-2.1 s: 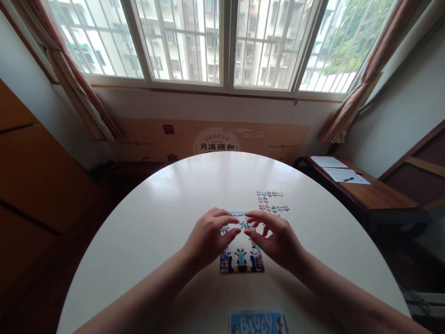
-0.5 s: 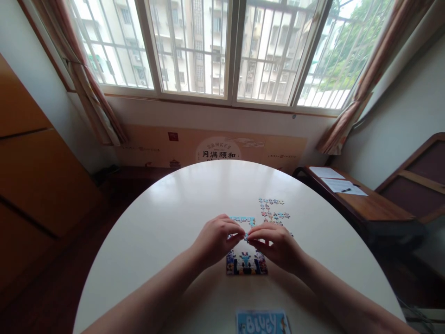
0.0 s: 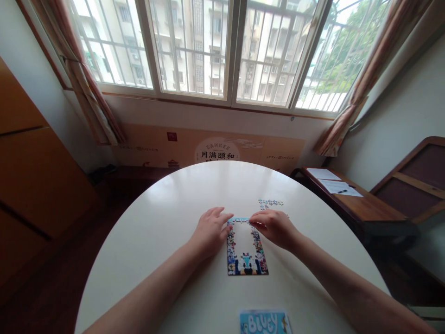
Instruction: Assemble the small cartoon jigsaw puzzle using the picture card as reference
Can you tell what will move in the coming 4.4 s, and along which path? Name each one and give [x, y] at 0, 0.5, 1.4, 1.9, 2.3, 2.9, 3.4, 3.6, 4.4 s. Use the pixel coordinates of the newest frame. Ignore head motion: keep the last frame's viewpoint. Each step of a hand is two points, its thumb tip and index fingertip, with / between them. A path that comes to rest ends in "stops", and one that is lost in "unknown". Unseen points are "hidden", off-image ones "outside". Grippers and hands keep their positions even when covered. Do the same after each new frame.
left hand: [230, 226]/[233, 216] [231, 230]/[234, 221] [229, 229]/[233, 219] [227, 227]/[231, 218] [227, 226]/[231, 218] [214, 209]/[217, 214] [211, 211]/[213, 218] [207, 214]/[210, 216] [209, 216]/[211, 214]
right hand: [253, 223]/[248, 225] [251, 226]/[247, 229] [262, 220]/[252, 214] [245, 242]/[244, 219] [253, 222]/[250, 206] [282, 194]/[274, 191] [280, 181]/[275, 180] [276, 182]/[271, 182] [280, 229]/[279, 228]

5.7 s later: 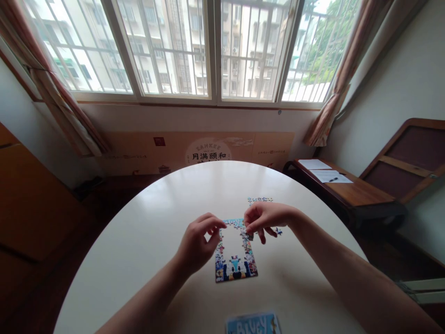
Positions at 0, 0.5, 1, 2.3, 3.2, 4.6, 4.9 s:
small blue patterned jigsaw piece: [246, 231] [233, 231] [228, 224] [221, 223] [227, 210] [233, 225] [231, 226]
left hand: [217, 229]/[225, 231] [230, 234]/[233, 228] [224, 226]/[223, 226] [216, 227]/[216, 221] [216, 226]/[217, 222] [222, 238]/[226, 226] [222, 239]/[227, 230]
right hand: [248, 236]/[251, 234] [231, 230]/[232, 232] [228, 224]/[222, 222] [225, 223]/[222, 216] [223, 211]/[222, 211] [237, 226]/[233, 224] [235, 232]/[234, 227]

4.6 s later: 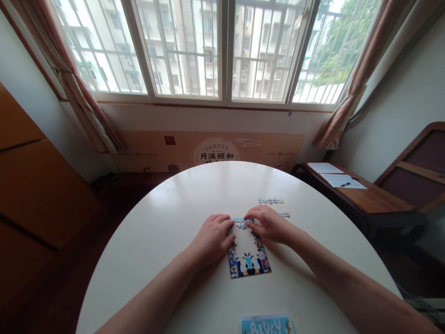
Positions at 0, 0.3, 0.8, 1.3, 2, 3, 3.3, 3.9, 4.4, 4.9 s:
left hand: [233, 236]/[237, 225] [234, 237]/[238, 229] [216, 223]/[228, 217] [224, 226]/[234, 224] [239, 228]/[238, 237] [232, 221]/[233, 222] [235, 235]/[234, 222] [235, 239]/[235, 225] unknown
right hand: [248, 226]/[244, 224] [246, 231]/[245, 226] [245, 232]/[243, 231] [243, 235]/[243, 235] [243, 228]/[245, 227] [248, 220]/[245, 222] [245, 227]/[245, 230] [246, 228]/[244, 230] [246, 226]/[244, 229] [257, 220]/[246, 225]

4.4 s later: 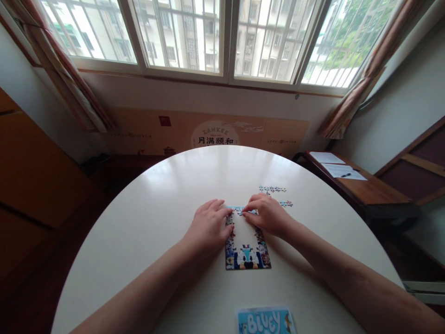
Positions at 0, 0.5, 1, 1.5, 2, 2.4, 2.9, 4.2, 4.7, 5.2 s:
small blue-and-white jigsaw piece: [267, 189] [267, 189] [267, 189] [267, 189] [267, 189] [267, 189] [265, 187] [264, 176] [241, 206] [240, 211]
right hand: [244, 214]/[242, 217] [257, 208]/[244, 213] [259, 203]/[246, 206] [292, 177]/[279, 176] [277, 187]/[266, 183] [272, 182]/[265, 182] [268, 190]/[265, 189] [261, 177]/[265, 177] [243, 203]/[247, 205] [243, 212]/[245, 213]

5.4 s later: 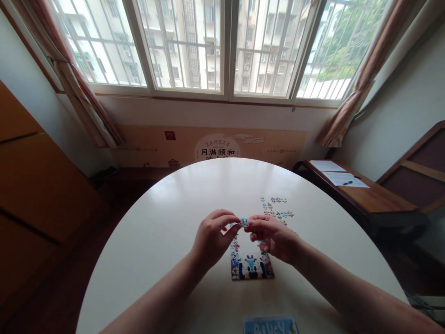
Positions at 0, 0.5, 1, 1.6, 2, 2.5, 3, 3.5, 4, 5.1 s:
left hand: [240, 224]/[242, 225] [239, 226]/[241, 229] [243, 233]/[244, 226] [239, 226]/[240, 228] [237, 226]/[238, 227] [231, 227]/[233, 221] [231, 228]/[233, 221] [230, 225]/[233, 216] [237, 231]/[240, 222] [219, 207]/[220, 213]
right hand: [247, 224]/[249, 225] [247, 222]/[248, 224] [246, 223]/[247, 222] [246, 225]/[246, 226] [246, 228]/[242, 229] [243, 225]/[238, 227] [242, 226]/[236, 227] [262, 211]/[252, 205] [308, 188]/[302, 182] [299, 192]/[299, 186]

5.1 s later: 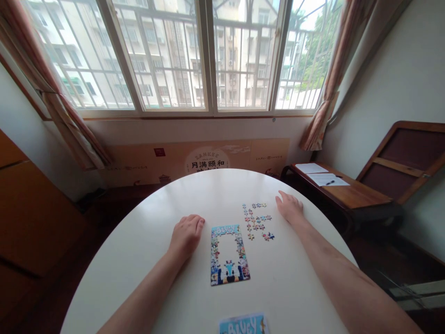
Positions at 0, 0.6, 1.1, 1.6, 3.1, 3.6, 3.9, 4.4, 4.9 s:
small pale-blue jigsaw piece: [245, 206] [245, 206] [246, 205] [243, 205] [228, 231] [227, 231] [227, 231] [227, 236] [222, 238]
left hand: [202, 219]/[204, 224] [202, 220]/[205, 225] [203, 221]/[206, 227] [203, 221]/[205, 227] [225, 239]/[227, 233] [224, 235]/[225, 232] [225, 237]/[226, 235] [214, 233]/[217, 232] [217, 238]/[219, 236]
right hand: [278, 197]/[279, 191] [251, 204]/[248, 205] [245, 204]/[248, 199] [241, 205]/[244, 200] [228, 234]/[227, 230] [230, 235]/[230, 235] [229, 238]/[228, 239] [229, 237]/[227, 239] [225, 239]/[223, 241]

